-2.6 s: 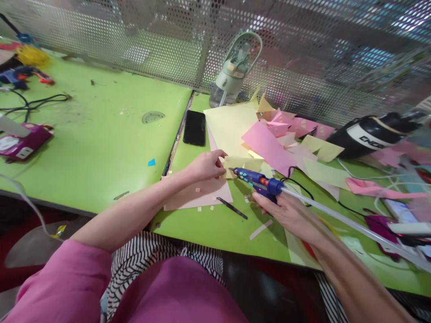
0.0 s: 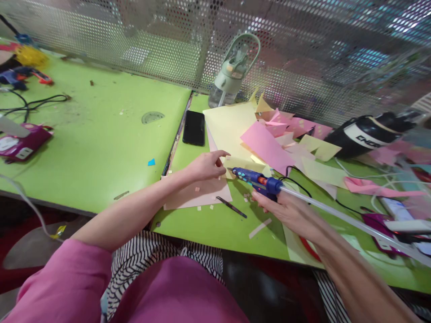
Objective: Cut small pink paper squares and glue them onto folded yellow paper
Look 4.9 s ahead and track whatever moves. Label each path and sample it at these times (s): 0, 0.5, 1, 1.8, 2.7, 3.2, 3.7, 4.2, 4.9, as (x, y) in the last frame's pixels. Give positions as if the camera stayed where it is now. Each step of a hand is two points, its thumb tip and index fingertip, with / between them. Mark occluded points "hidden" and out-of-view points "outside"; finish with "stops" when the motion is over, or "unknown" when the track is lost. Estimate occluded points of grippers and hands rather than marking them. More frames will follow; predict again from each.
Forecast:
blue hot glue gun: hidden (260, 182) (269, 182) (263, 183) (305, 189) (308, 200) (310, 200) (308, 206) (305, 214)

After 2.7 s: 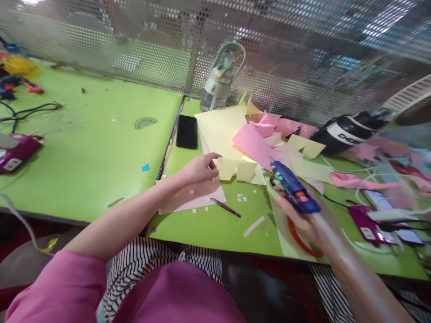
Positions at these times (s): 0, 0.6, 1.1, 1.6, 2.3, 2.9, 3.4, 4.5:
blue hot glue gun: (292, 186) (297, 197) (299, 197) (298, 202) (296, 210) stops
right hand: (277, 196)/(281, 189) (296, 208)/(301, 200) (304, 208)/(300, 195) unknown

